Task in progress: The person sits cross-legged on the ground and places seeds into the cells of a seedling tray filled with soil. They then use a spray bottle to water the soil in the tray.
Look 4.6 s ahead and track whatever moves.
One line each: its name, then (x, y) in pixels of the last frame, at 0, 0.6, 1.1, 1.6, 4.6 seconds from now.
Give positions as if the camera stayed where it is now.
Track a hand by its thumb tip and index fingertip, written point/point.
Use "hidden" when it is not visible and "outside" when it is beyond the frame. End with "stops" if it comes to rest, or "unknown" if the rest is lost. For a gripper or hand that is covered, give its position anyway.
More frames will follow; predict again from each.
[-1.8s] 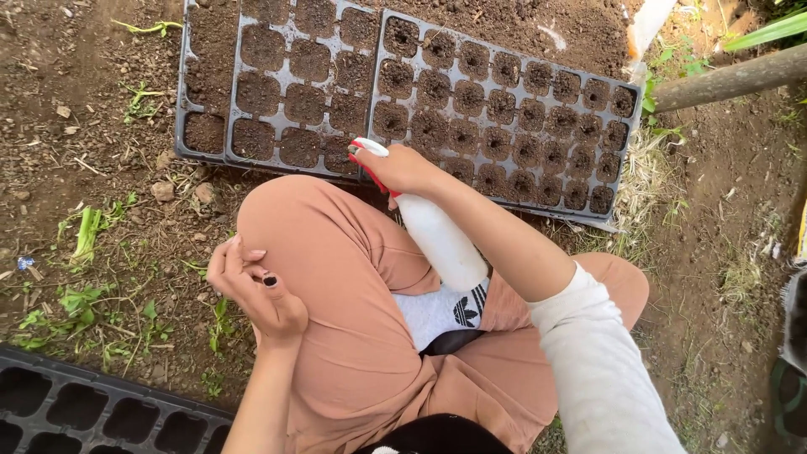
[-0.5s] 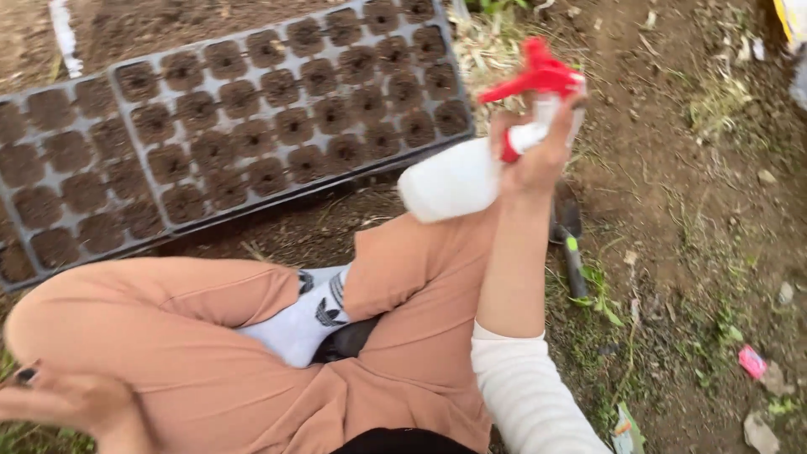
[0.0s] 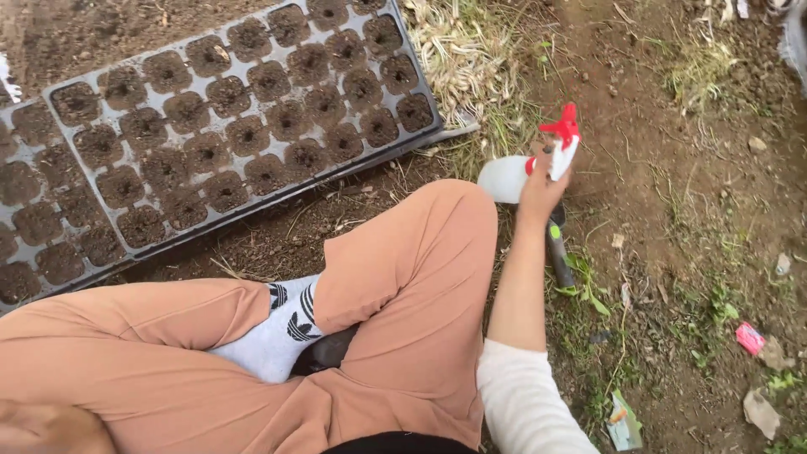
white spray bottle with red trigger: (521, 175) (498, 178) stops
right hand: (542, 151)/(557, 143) (369, 185)/(371, 181) (356, 182)/(359, 185) (292, 232)/(291, 221) (397, 251)/(405, 242)

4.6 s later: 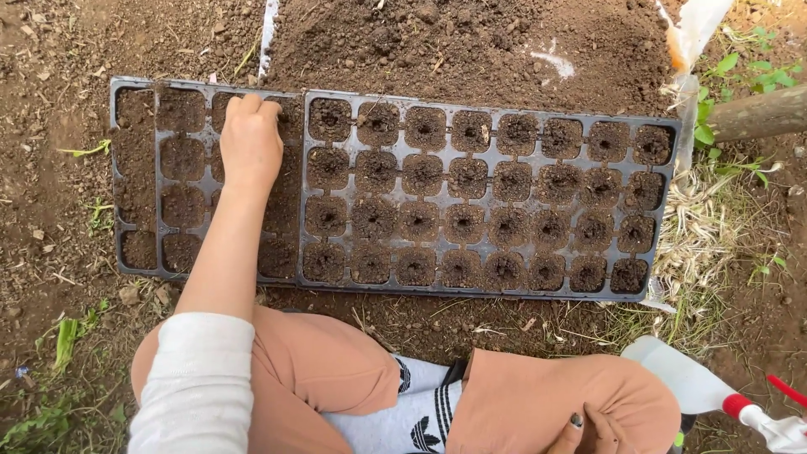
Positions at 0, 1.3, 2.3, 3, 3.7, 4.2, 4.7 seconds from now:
small wooden stick: hidden (261, 152) hidden hidden (263, 198) (268, 210) (272, 221)
left hand: (266, 120)/(274, 108) (246, 154)/(253, 150) (273, 178)/(278, 171) (268, 157)/(273, 155) (243, 203)/(251, 198) (266, 206)/(270, 203) (270, 205)/(275, 202)

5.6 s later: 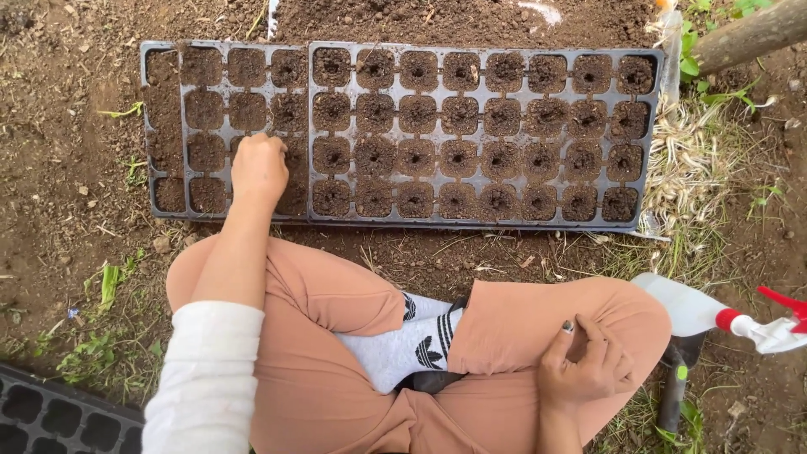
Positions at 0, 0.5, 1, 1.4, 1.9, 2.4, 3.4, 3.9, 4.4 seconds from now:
left hand: (275, 155)/(280, 152) (264, 184)/(268, 179) (275, 189)/(276, 186) (283, 197)/(288, 191) (279, 198)/(282, 191) (210, 185)/(209, 179) (229, 192)/(237, 190) (228, 188)/(237, 188) (234, 187)/(242, 186)

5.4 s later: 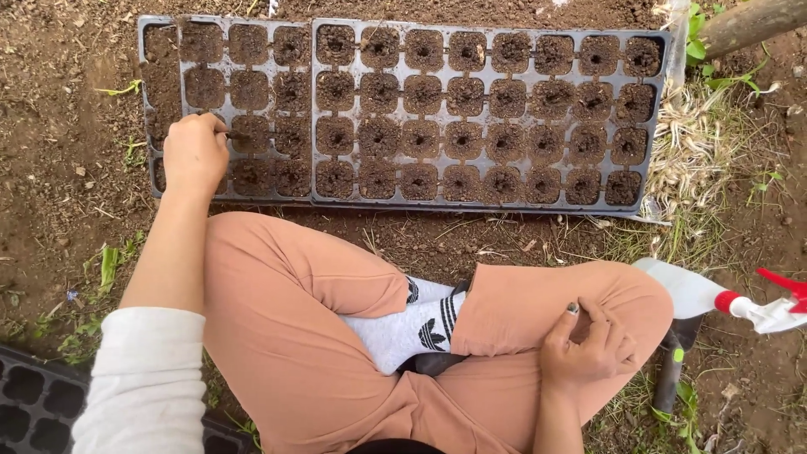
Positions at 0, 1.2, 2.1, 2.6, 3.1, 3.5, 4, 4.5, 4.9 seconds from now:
small wooden stick: (236, 136) (245, 143) (235, 137) (230, 133) (326, 199) (349, 213) (348, 214) (355, 213) (361, 213)
left hand: (216, 140)/(219, 133) (228, 152)/(234, 147) (241, 147)/(245, 142) (214, 142)/(217, 134) (316, 200)/(324, 186) (328, 214)/(338, 206) (337, 218)/(343, 210) (347, 204)/(351, 204) (339, 193)/(340, 191)

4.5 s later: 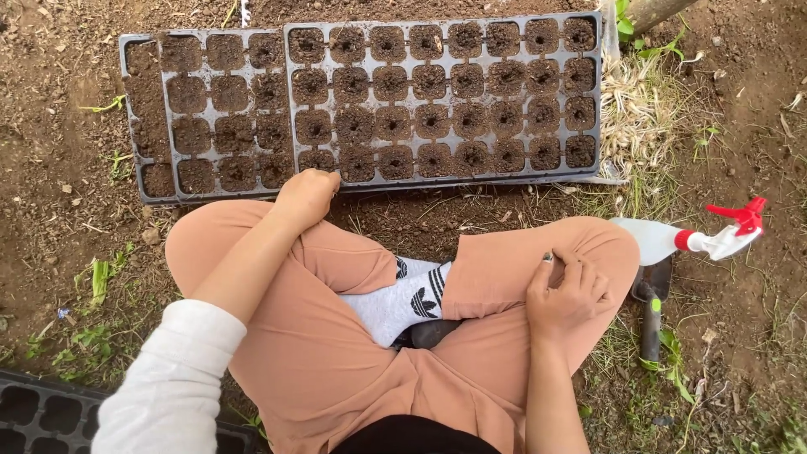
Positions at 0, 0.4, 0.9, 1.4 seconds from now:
left hand: (327, 191)/(331, 191) (318, 176)/(319, 174) (331, 197)/(335, 193) (331, 185)/(335, 182)

